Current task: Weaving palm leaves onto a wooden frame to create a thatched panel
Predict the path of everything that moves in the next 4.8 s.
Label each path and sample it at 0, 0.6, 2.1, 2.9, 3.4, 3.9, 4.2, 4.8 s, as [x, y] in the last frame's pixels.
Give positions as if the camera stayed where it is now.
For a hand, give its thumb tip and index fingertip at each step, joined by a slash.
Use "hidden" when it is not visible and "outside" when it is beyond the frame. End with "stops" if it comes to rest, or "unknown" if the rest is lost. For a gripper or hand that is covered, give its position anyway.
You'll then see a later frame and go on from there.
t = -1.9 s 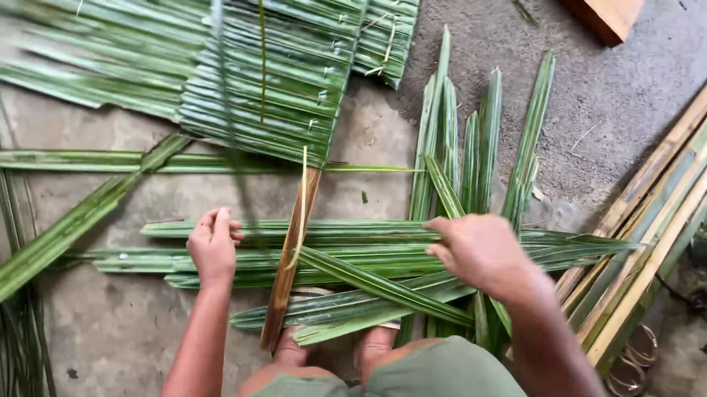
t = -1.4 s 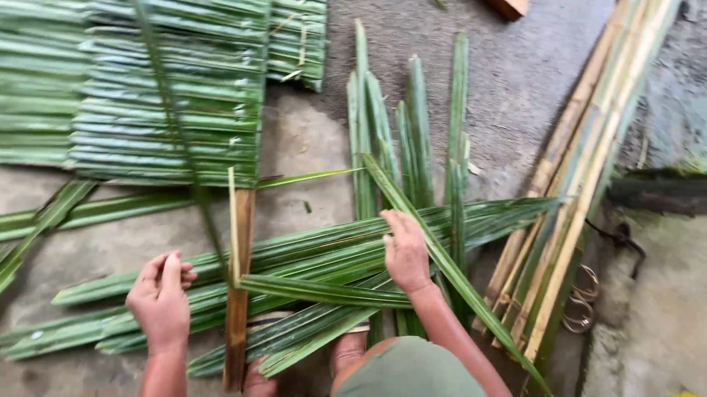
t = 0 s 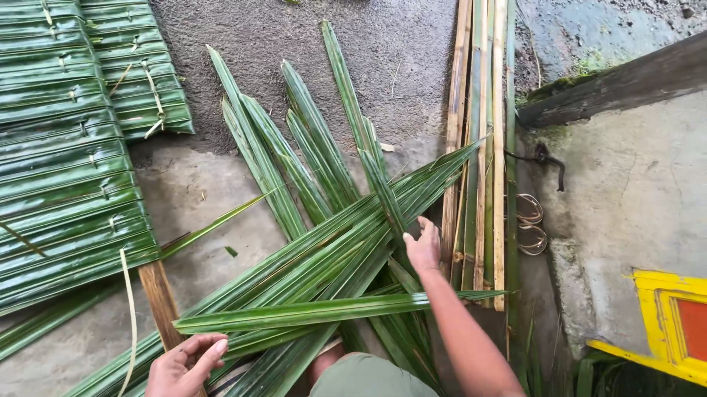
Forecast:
long green palm leaf: [407, 245] [306, 292] [282, 313] [217, 335] outside [203, 350] outside [199, 362]
long green palm leaf: hidden hidden [318, 202] [295, 222] [265, 374] [242, 291] [249, 331] [230, 296]
left hand: [223, 343]/[227, 341] [287, 303]/[285, 282] [262, 295]/[273, 288] [295, 255]/[289, 275] outside [148, 329]/[148, 333] outside [149, 321]/[149, 320]
right hand: [405, 234]/[417, 219] [329, 298]/[328, 291] [316, 204]/[324, 198] [307, 282]/[284, 227] outside [214, 296]/[212, 285] [228, 339]/[226, 332] [206, 307]/[202, 302]

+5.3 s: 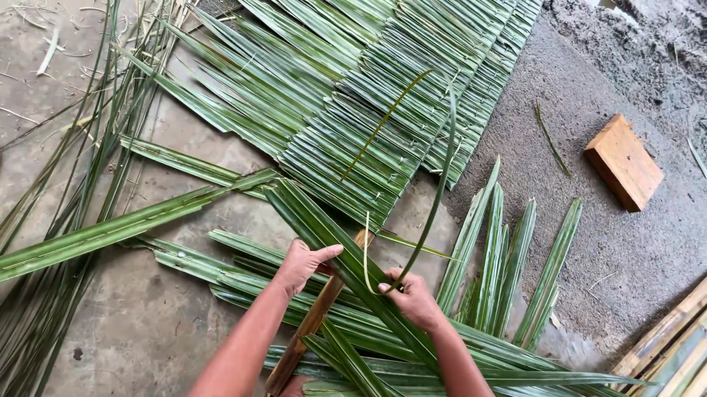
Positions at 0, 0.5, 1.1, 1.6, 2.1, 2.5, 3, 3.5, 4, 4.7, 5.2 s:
long green palm leaf: [376, 298] [379, 298] [375, 294] [376, 294] [386, 284] [404, 302] [410, 294] [404, 288] [397, 282] [400, 282] [403, 283]
long green palm leaf: [389, 289] [390, 291] [384, 287] [386, 286] [393, 274] [414, 296] [419, 289] [412, 283] stops
left hand: [344, 250]/[336, 250] [345, 249]/[341, 253] [347, 248]/[337, 254] [345, 247]/[323, 247] [335, 243]/[330, 250] [335, 248]/[326, 256] [329, 230]/[321, 231] [330, 223]/[321, 225] [325, 221]/[313, 228] [367, 238]/[353, 238] [367, 238]/[354, 237]
right hand: [378, 287]/[377, 285] [378, 288]/[373, 288] [379, 289]/[378, 282] [379, 288]/[378, 281] [381, 275]/[382, 277] [366, 279]/[370, 276] [368, 260]/[372, 256] [371, 257]/[374, 251] [365, 255]/[367, 247] [366, 256]/[370, 246] [372, 256]/[376, 245]

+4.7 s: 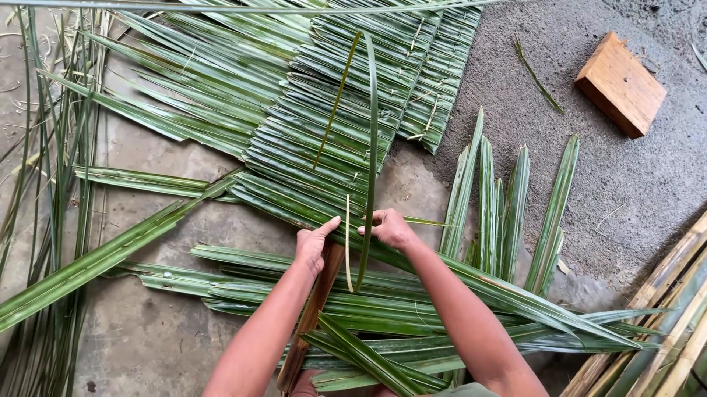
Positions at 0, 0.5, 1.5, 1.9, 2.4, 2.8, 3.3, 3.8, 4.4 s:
long green palm leaf: [392, 254] [395, 255] [413, 251] [412, 252] [410, 252] [396, 236] [296, 207] [266, 201] [274, 206]
long green palm leaf: [400, 247] [402, 248] [420, 244] [420, 245] [418, 246] [402, 231] [300, 196] [268, 190] [277, 196]
left hand: [349, 218]/[336, 219] [349, 217]/[338, 218] [344, 219]/[330, 233] [348, 211]/[336, 218] [346, 211]/[338, 216] [345, 208]/[335, 207] [296, 205]/[297, 204] [286, 205]/[284, 214] [347, 213]/[333, 214]
right hand: [356, 234]/[358, 223] [361, 233]/[363, 221] [362, 247]/[369, 228] [357, 243]/[361, 231] [351, 226]/[358, 229] [337, 219]/[343, 218] [344, 215]/[349, 215] [345, 216]/[348, 216] [348, 215]/[358, 216]

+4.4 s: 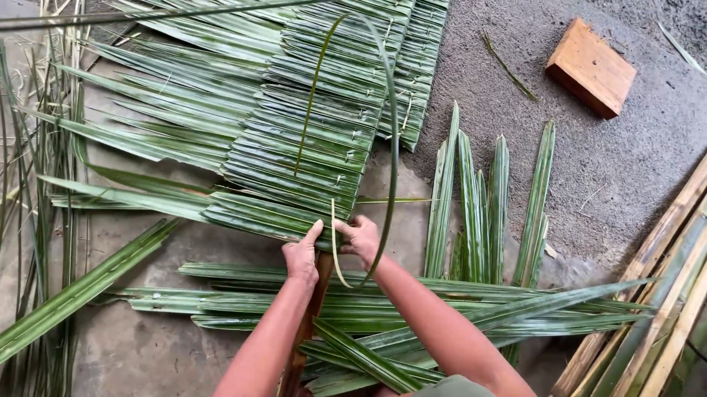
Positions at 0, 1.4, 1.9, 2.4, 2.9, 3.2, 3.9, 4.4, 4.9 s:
left hand: [328, 219]/[315, 221] [325, 221]/[318, 233] [345, 213]/[324, 230] [328, 222]/[312, 238] [327, 222]/[309, 236] [339, 215]/[317, 232] [331, 224]/[319, 233] [332, 221]/[319, 231] [327, 222]/[313, 230]
right hand: [329, 220]/[341, 221] [330, 256]/[331, 268] [343, 238]/[335, 244] [338, 231]/[335, 234] [338, 230]/[335, 223] [339, 227]/[331, 222] [336, 228]/[327, 229] [334, 227]/[325, 228] [337, 223]/[335, 224]

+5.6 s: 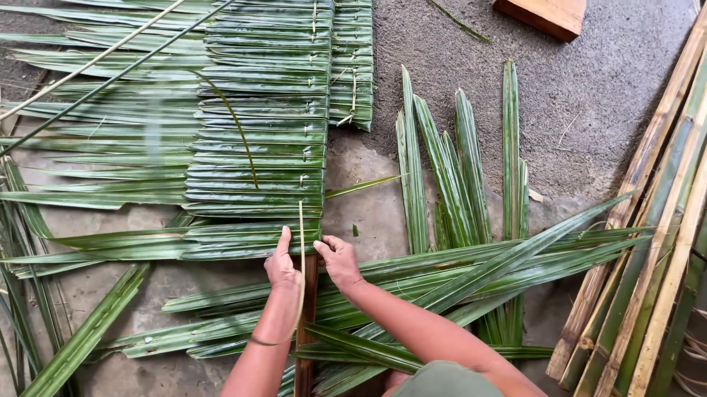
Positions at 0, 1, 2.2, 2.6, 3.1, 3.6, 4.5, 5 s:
long green palm leaf: [226, 248] [230, 243] [228, 248] [229, 232] [230, 229] [229, 225] stops
long green palm leaf: [229, 235] [232, 230] [230, 234] [231, 219] [231, 215] [230, 212] [225, 211] [224, 209]
left hand: [294, 215]/[287, 236] [301, 210]/[295, 231] [304, 210]/[302, 225] [300, 214]/[288, 223] [299, 208]/[288, 219] [298, 215]/[281, 214] [301, 213]/[287, 216] [302, 214]/[291, 223]
right hand: [314, 242]/[311, 237] [319, 234]/[315, 235] [316, 227]/[315, 221] [315, 227]/[316, 221] [316, 202]/[317, 199] [313, 218]/[320, 214] [319, 242]/[324, 242] [318, 240]/[323, 244]

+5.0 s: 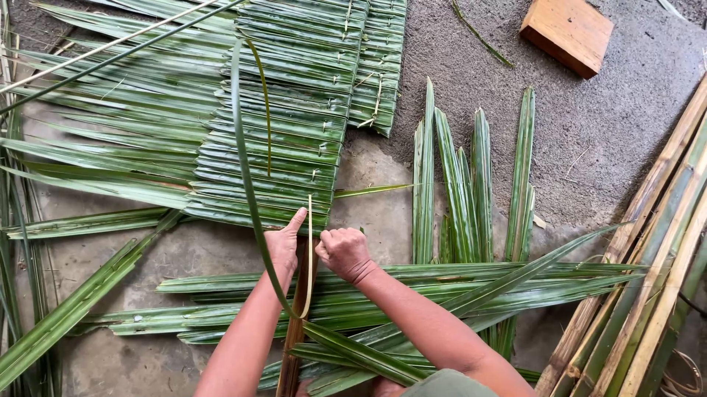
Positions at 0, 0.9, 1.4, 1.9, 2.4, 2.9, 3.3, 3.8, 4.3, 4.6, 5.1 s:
thin green and cream stitching strip: [239, 130] [239, 130] [239, 130] [239, 130] [239, 130] [239, 130] [239, 130] [239, 130] [239, 130] [239, 130] [241, 229]
left hand: [310, 214]/[297, 221] [313, 210]/[298, 218] [310, 207]/[297, 217] [305, 203]/[294, 209] [306, 200]/[296, 211] [305, 213]/[295, 226] [309, 218]/[300, 226] [309, 212]/[300, 223] [312, 204]/[300, 212] stops
right hand: [324, 242]/[328, 246] [322, 216]/[326, 208] [317, 206]/[319, 202] [305, 203]/[312, 197] [304, 199]/[314, 195] [306, 200]/[318, 193] [307, 199]/[318, 192] [309, 200]/[319, 196] [334, 203]/[337, 195] [283, 178]/[280, 165] [274, 166]/[273, 162]

